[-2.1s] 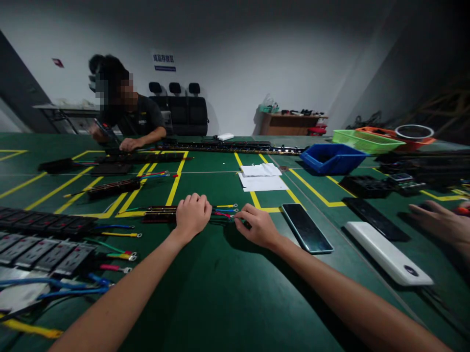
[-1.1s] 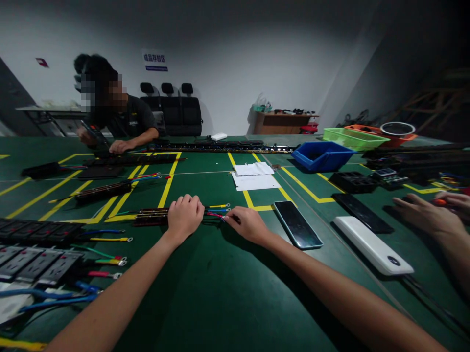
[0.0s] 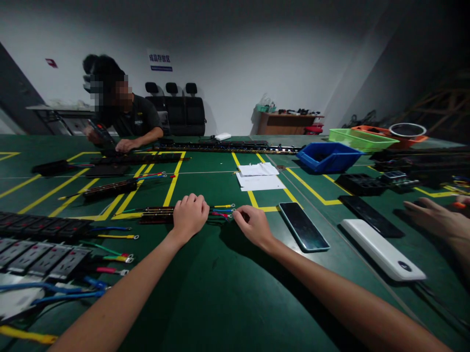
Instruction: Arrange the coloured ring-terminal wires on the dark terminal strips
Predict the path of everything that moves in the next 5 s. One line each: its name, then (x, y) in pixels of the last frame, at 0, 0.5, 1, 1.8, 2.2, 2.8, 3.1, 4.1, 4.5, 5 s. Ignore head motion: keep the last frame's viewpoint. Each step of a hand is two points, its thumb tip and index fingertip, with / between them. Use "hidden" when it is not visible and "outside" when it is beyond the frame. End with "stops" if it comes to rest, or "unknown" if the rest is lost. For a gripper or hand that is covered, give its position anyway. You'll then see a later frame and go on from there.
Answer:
right hand: (236, 211)/(235, 220) (240, 212)/(234, 213) (239, 213)/(231, 206) (242, 212)/(235, 206) (239, 216)/(230, 201) (239, 214)/(231, 207) (239, 207)/(237, 213) (235, 209)/(237, 214) (235, 209)/(234, 211) (237, 211)/(234, 204)

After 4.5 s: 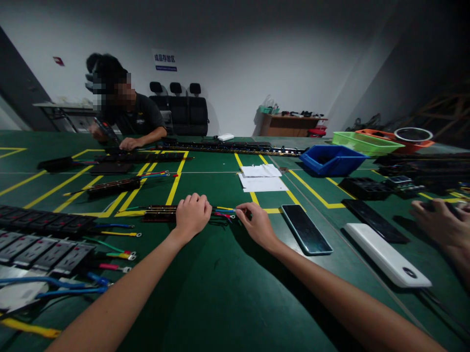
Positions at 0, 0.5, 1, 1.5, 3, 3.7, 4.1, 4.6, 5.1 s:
right hand: (238, 210)/(236, 212) (239, 211)/(237, 205) (239, 211)/(236, 207) (238, 211)/(236, 206) (238, 212)/(236, 208) (238, 212)/(236, 209) (238, 212)/(236, 210) (238, 212)/(237, 207) (240, 210)/(240, 200)

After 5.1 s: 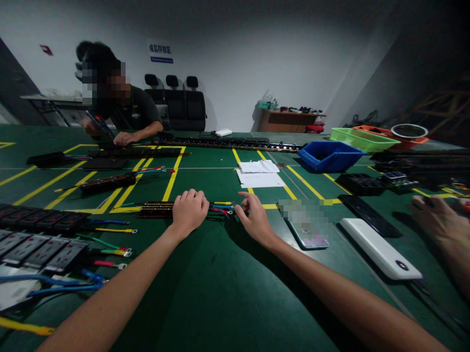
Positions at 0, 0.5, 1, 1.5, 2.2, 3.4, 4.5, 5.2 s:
left hand: (206, 197)/(203, 204) (205, 197)/(202, 203) (205, 197)/(202, 203) (206, 196)/(202, 201) (193, 220)/(188, 207) (201, 227)/(194, 202) stops
right hand: (237, 206)/(237, 196) (237, 207)/(232, 200) (243, 207)/(237, 202) (238, 211)/(232, 209) (236, 212)/(231, 212) (242, 210)/(234, 205) stops

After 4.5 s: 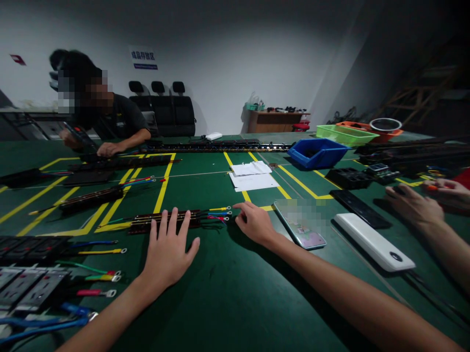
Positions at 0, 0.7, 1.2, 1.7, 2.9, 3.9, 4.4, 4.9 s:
right hand: (239, 215)/(233, 208) (239, 214)/(230, 210) (235, 216)/(227, 206) (236, 217)/(229, 217) (238, 215)/(229, 208) (236, 217)/(228, 215) (232, 212)/(235, 219) (234, 209)/(233, 210)

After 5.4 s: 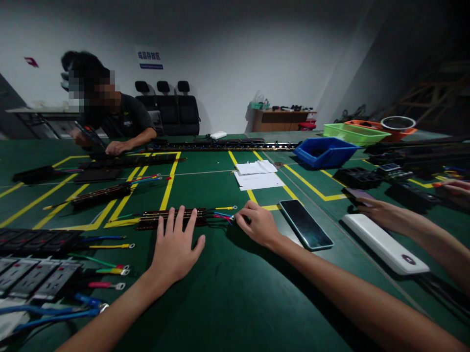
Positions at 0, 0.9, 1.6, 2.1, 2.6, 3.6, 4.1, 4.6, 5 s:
right hand: (238, 214)/(238, 221) (241, 209)/(239, 212) (236, 219)/(235, 224) (237, 215)/(235, 218) (235, 220)/(237, 228) (237, 219)/(233, 220) (237, 212)/(238, 217) (240, 210)/(238, 210) (232, 221)/(235, 230)

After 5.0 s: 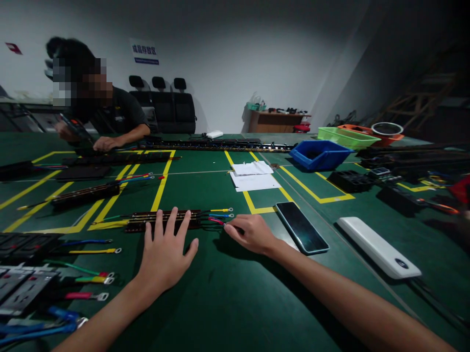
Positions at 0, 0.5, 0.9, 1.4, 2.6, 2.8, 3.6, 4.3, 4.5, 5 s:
right hand: (228, 225)/(231, 233) (231, 215)/(229, 212) (232, 216)/(235, 221) (232, 214)/(230, 213) (236, 209)/(232, 214) (238, 208)/(235, 213) (233, 213)/(232, 218) (230, 219)/(228, 209) (236, 212)/(234, 215) (234, 215)/(234, 219)

